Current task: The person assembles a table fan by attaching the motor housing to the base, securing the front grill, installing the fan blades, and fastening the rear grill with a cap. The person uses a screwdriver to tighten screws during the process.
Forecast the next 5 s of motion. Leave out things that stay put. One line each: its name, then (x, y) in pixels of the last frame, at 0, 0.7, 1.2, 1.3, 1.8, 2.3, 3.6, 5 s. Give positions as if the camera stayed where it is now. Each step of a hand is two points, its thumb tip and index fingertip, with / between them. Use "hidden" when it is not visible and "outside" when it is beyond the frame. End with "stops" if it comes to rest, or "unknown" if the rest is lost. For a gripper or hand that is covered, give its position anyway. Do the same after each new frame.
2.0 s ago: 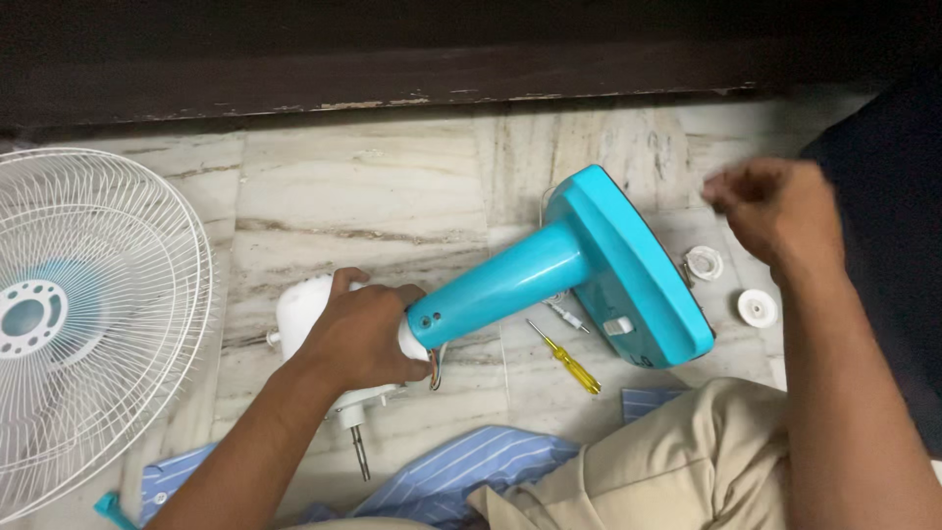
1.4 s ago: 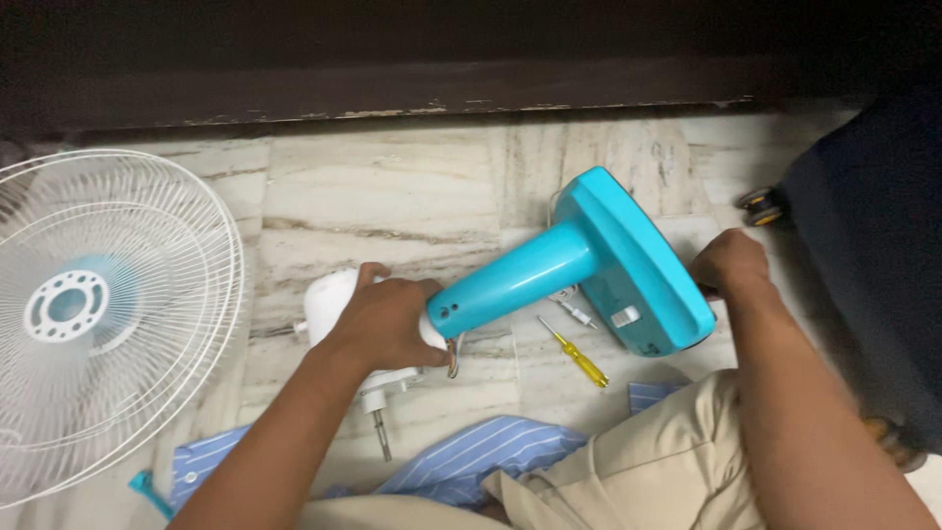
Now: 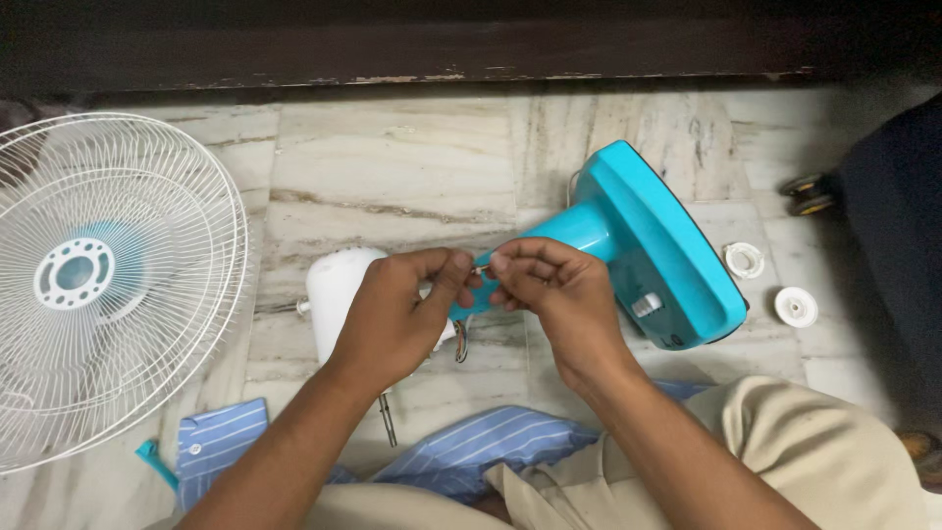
metal bolt: (484, 268) (485, 263) (484, 264) (485, 262) (488, 262) (488, 254) hidden (480, 302)
left hand: (465, 260)/(473, 283) (461, 247)/(473, 271) (458, 243)/(477, 262) (460, 245)/(477, 268) (460, 246)/(481, 267) (465, 252)/(480, 273) (466, 253)/(463, 271) (469, 315)/(470, 299)
right hand: (499, 264)/(494, 258) (502, 264)/(499, 258) (500, 266)/(496, 259) (501, 265)/(497, 257) (501, 263)/(495, 258) (505, 259)/(499, 256) (520, 301)/(514, 302) (490, 310)/(486, 313)

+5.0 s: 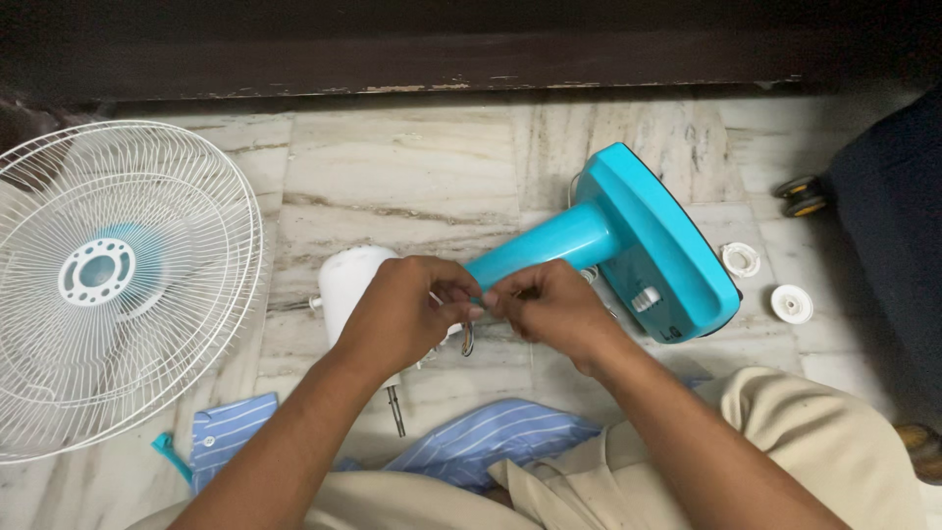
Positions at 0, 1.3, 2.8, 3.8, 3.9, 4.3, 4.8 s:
metal bolt: (483, 303) hidden hidden hidden hidden (506, 337) (537, 302)
left hand: (473, 314)/(474, 298) (443, 296)/(450, 292) (433, 293)/(446, 282) (437, 293)/(442, 283) (440, 292)/(444, 282) (478, 304)/(492, 289) (494, 316)/(502, 285)
right hand: (493, 310)/(489, 314) (499, 307)/(490, 310) (469, 338)/(463, 331) (445, 358)/(455, 360) (456, 358)/(457, 354) (532, 344)/(523, 345) (498, 298)/(491, 297)

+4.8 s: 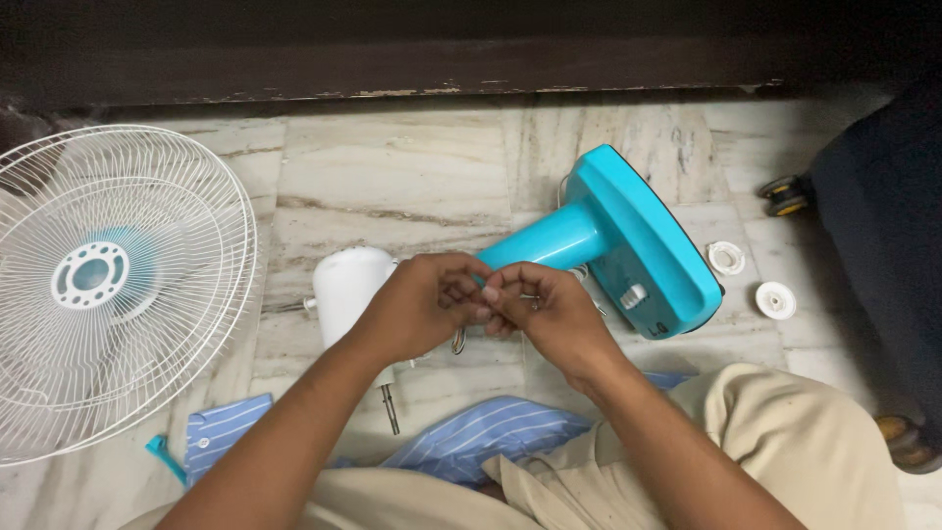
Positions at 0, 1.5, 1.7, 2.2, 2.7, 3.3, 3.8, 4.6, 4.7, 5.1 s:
left hand: (484, 313)/(491, 283) (428, 300)/(446, 297) (429, 303)/(448, 295) (430, 306)/(447, 295) (432, 304)/(447, 294) (430, 305)/(446, 291) (429, 305)/(446, 294) (446, 299)/(443, 294) (453, 296)/(440, 294) (439, 295)/(449, 288)
right hand: (488, 296)/(480, 294) (476, 314)/(466, 307) (478, 312)/(468, 306) (475, 316)/(466, 310) (469, 314)/(465, 301) (472, 315)/(463, 304) (478, 317)/(469, 304) (474, 272)/(464, 287) stops

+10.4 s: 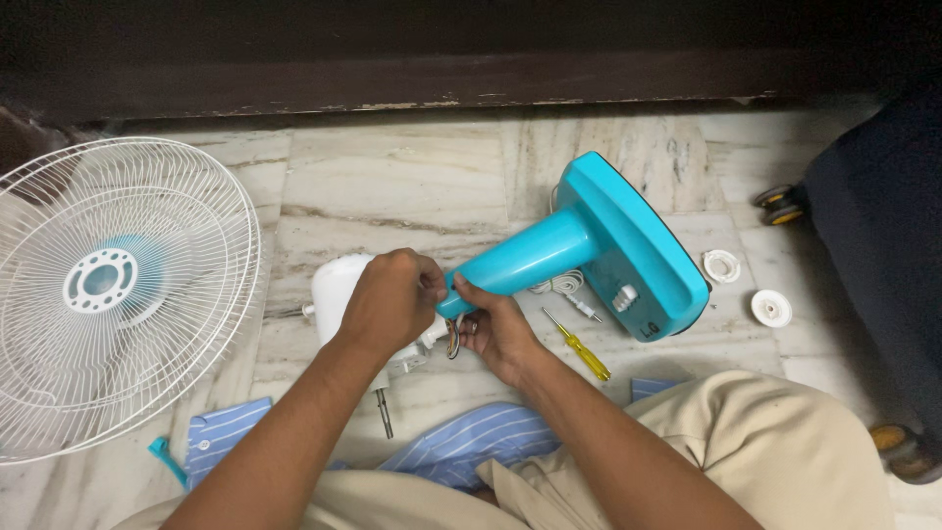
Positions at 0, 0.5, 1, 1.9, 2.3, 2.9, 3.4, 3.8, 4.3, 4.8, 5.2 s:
left hand: (428, 295)/(438, 290) (448, 298)/(441, 285) (423, 292)/(445, 281) (422, 292)/(443, 277) (435, 290)/(443, 277) (434, 283)/(440, 271) (446, 294)/(434, 289) (444, 295)/(437, 287) (431, 288)/(445, 277) (428, 296)/(447, 276) (427, 287)/(443, 271)

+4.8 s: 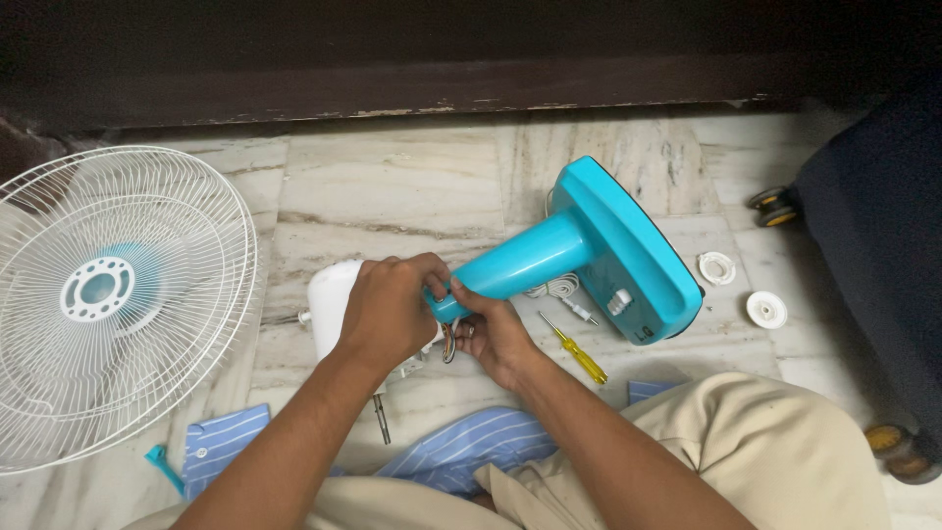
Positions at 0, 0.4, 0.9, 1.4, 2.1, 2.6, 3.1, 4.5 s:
left hand: (423, 301)/(442, 281) (422, 292)/(438, 276) (438, 293)/(438, 281) (434, 294)/(437, 281) (432, 295)/(437, 282) (431, 301)/(441, 280) (429, 301)/(447, 281) (447, 294)/(439, 276)
right hand: (455, 282)/(448, 296) (454, 281)/(449, 298) (456, 281)/(446, 298) (455, 280)/(446, 296) (455, 282)/(446, 296) (456, 282)/(450, 295) (457, 281)/(451, 295) (625, 286)/(603, 285)

